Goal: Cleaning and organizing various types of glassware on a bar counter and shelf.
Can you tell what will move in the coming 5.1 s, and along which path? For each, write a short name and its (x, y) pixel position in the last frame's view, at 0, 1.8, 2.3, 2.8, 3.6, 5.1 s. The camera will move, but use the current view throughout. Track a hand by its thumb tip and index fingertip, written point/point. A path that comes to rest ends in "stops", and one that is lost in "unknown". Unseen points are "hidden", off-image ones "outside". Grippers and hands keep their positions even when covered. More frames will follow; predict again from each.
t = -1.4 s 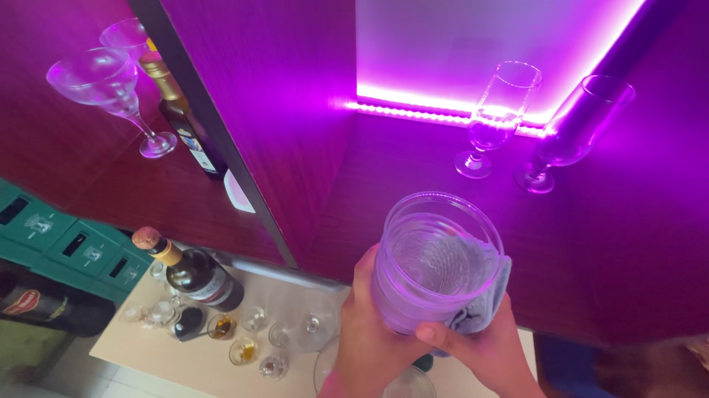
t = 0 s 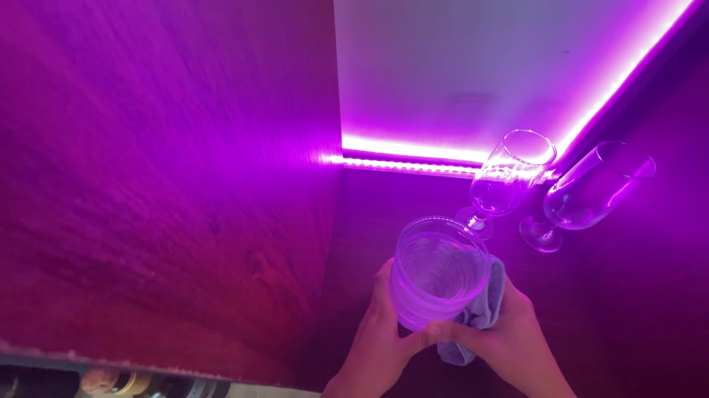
taller stack of ribbed glass tumblers: (434, 276) (398, 166) (392, 158) (397, 159) (355, 163) (355, 163)
light blue cleaning cloth: (480, 310) (431, 196) (423, 195) (427, 189) (463, 326) outside
right hand: (435, 329)/(454, 271) (407, 202)/(436, 154) (403, 198)/(432, 150) (404, 192)/(434, 145) (447, 318)/(453, 269) outside

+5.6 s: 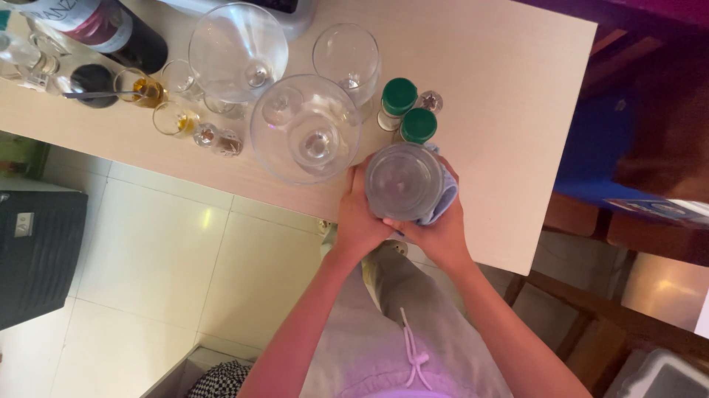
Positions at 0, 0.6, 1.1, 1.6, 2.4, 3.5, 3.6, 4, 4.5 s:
shorter stack of ribbed glass tumblers: (402, 185) (427, 197) (568, 182) hidden hidden hidden hidden hidden outside
light blue cleaning cloth: (441, 197) (474, 216) (628, 225) outside outside outside outside outside outside
left hand: (404, 204)/(372, 152) (424, 221)/(393, 161) (517, 245)/(472, 104) outside unknown
right hand: (384, 219)/(432, 156) (403, 240)/(453, 168) (478, 259)/(551, 156) (623, 211)/outside outside unknown

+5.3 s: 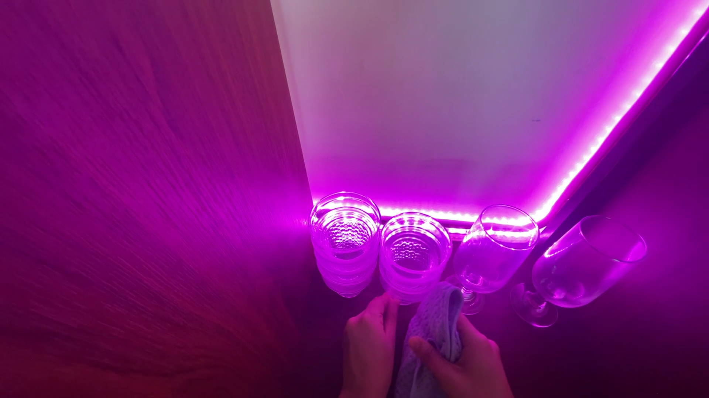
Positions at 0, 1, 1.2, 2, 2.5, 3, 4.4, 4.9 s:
shorter stack of ribbed glass tumblers: (412, 256) (382, 257) stops
light blue cleaning cloth: (432, 337) (446, 343) (457, 367) outside outside outside outside outside
left hand: (395, 302)/(391, 294) (420, 328)/(405, 299) (430, 362)/(419, 332) outside outside outside outside outside
right hand: (416, 338)/(432, 305) (427, 343)/(442, 314) (436, 369)/(450, 339) outside outside outside outside outside

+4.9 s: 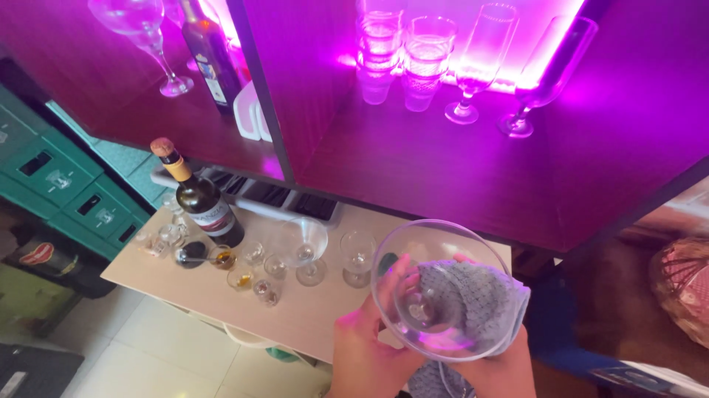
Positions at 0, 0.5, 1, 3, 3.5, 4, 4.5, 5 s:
wide-rimmed margarita glass: (436, 294) (452, 248) (411, 180) hidden hidden (399, 107) (398, 103) (394, 88)
light blue cleaning cloth: (471, 313) (482, 272) (439, 202) hidden hidden (418, 122) (416, 124) (407, 117)
left hand: (443, 332)/(401, 255) (459, 289)/(411, 207) (417, 212)/(373, 138) unknown
right hand: (425, 340)/(462, 263) (438, 301)/(479, 222) (399, 229)/(437, 167) unknown

